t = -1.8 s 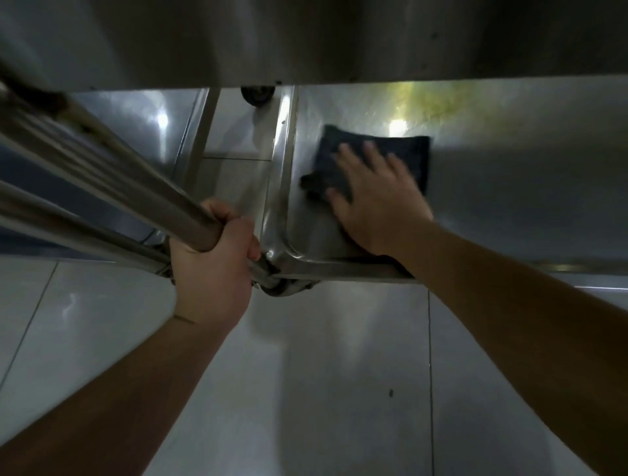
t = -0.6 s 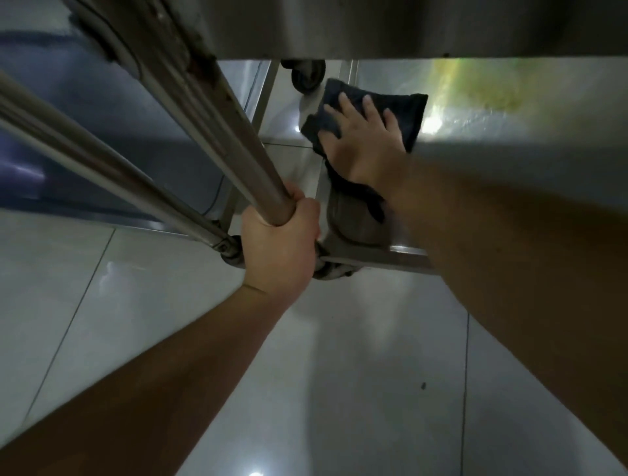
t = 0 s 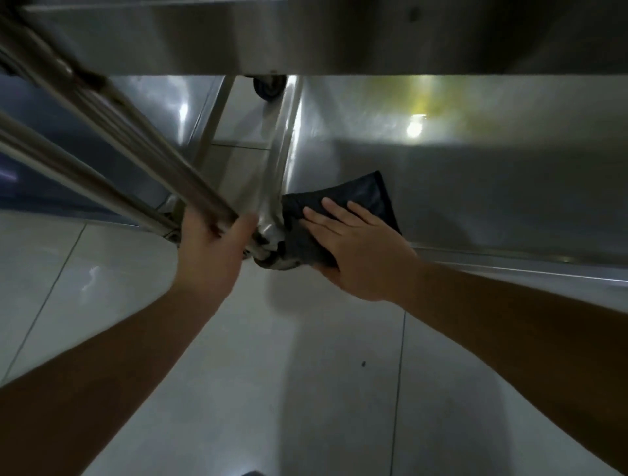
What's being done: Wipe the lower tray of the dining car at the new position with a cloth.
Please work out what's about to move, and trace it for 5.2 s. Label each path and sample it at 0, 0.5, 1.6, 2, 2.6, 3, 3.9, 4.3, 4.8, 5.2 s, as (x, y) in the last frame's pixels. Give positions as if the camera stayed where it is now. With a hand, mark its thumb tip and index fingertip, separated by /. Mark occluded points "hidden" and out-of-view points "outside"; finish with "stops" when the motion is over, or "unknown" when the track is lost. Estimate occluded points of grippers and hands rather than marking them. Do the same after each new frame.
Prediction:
dark grey cleaning cloth: (337, 218) (498, 235) outside outside outside outside (515, 150) (591, 158) (386, 148) (605, 183)
left hand: (251, 216)/(238, 212) (404, 269)/(400, 264) outside (618, 328)/outside (614, 329)/outside (612, 331)/outside (376, 271)/(347, 206) (362, 277)/(348, 208) (363, 272)/(350, 201) (360, 278)/(351, 205)
right hand: (315, 260)/(307, 218) (470, 277)/(456, 227) outside outside outside outside (468, 148)/(499, 122) (546, 152)/(570, 121) (347, 157)/(367, 125) (558, 189)/(566, 152)

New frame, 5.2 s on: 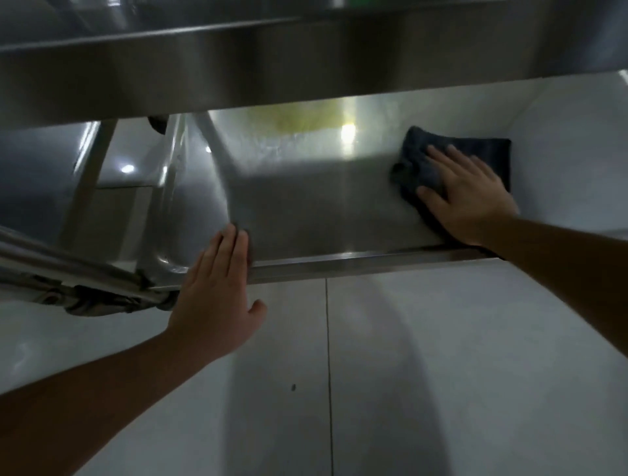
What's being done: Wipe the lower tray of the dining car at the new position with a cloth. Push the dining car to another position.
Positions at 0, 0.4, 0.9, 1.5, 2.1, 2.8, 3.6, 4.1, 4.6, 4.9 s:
dark grey cleaning cloth: (453, 177) (403, 214) (580, 209) (605, 221) (461, 270) hidden hidden hidden hidden hidden
left hand: (263, 303)/(239, 232) (269, 307)/(244, 230) (420, 300)/(434, 218) (433, 302)/(434, 222) (386, 309)/(379, 234) unknown
right hand: (417, 188)/(423, 153) (367, 263)/(369, 200) (554, 241)/(540, 189) (548, 255)/(571, 197) (465, 292)/(436, 279) unknown

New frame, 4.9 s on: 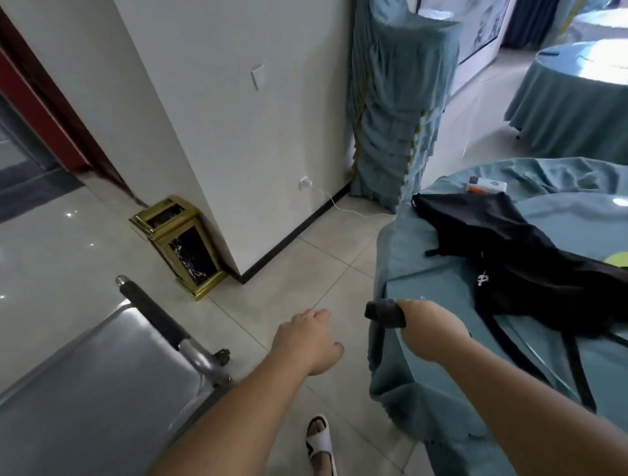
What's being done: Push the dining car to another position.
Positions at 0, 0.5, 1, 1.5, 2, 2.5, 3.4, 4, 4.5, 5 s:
dark grey cleaning cloth: (387, 313) (335, 217) (263, 178) (177, 177) (115, 188) (24, 221) outside outside (61, 330) (119, 360)
left hand: (339, 342)/(326, 313) (296, 237)/(289, 226) (248, 193)/(232, 187) (176, 196)/(158, 200) (106, 205)/(85, 212) (32, 234)/(7, 252) outside outside/(7, 339) (75, 310)/(99, 318) (130, 339)/(148, 342)
right hand: (410, 328)/(398, 315) (349, 220)/(342, 218) (277, 174)/(267, 176) (190, 174)/(181, 175) (127, 182)/(119, 186) (33, 209)/(27, 219) outside outside (41, 332)/(55, 334) (106, 364)/(116, 365)

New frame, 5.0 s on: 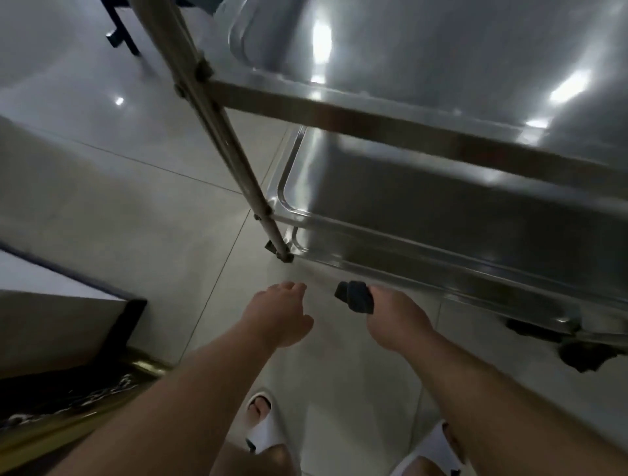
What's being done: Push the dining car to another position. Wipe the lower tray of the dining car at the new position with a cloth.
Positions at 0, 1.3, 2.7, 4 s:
dark grey cleaning cloth: (357, 296) (310, 239) (315, 211) (326, 247)
left hand: (311, 316)/(304, 283) (288, 229)/(285, 231) (284, 237)/(280, 245) (282, 231)/(282, 238)
right hand: (375, 312)/(366, 300) (296, 246)/(291, 231) (297, 213)/(301, 197) (310, 257)/(310, 236)

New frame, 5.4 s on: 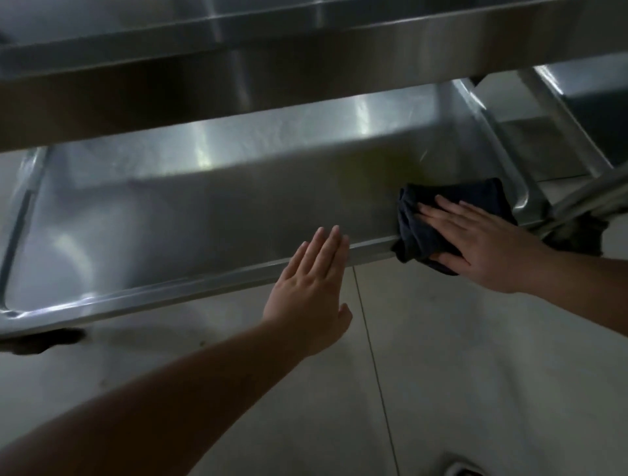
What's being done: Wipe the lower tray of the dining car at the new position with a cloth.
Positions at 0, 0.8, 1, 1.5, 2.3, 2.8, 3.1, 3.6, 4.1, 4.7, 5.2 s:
dark grey cleaning cloth: (451, 222) (478, 143) (505, 190) (389, 148) (347, 157) (397, 138) (311, 193) (376, 194) (338, 187) (197, 189) (408, 198)
left hand: (351, 296)/(341, 232) (379, 295)/(373, 228) (377, 293)/(373, 227) (380, 291)/(371, 224) (347, 287)/(346, 228) (181, 262)/(154, 233) (179, 261)/(152, 232) (177, 262)/(152, 232) (133, 264)/(118, 235) (101, 273)/(81, 247) (96, 274)/(77, 246)
right hand: (435, 254)/(420, 213) (453, 131)/(470, 113) (467, 188)/(479, 159) (359, 149)/(370, 126) (315, 168)/(318, 140) (359, 132)/(381, 116) (287, 219)/(282, 184) (333, 193)/(358, 167) (304, 194)/(322, 161) (155, 213)/(171, 176) (388, 204)/(415, 177)

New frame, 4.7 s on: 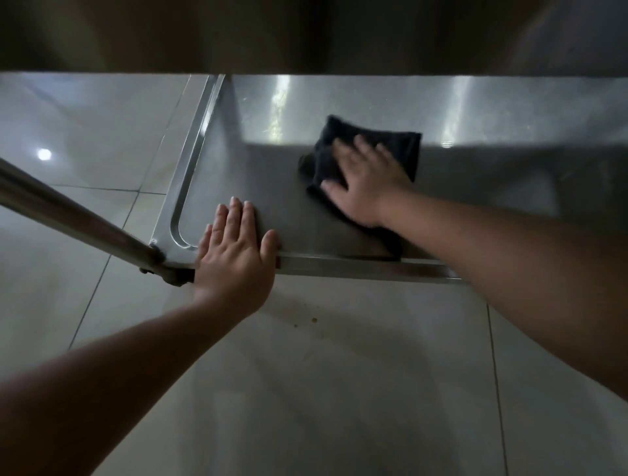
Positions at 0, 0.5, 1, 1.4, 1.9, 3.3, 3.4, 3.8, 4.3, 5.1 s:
dark grey cleaning cloth: (363, 165) (604, 226) (380, 142) (334, 230) (354, 251) hidden hidden hidden hidden hidden
right hand: (322, 180)/(335, 145) (583, 228)/(612, 204) (334, 145)/(359, 119) (312, 275)/(299, 216) (352, 268)/(319, 241) unknown

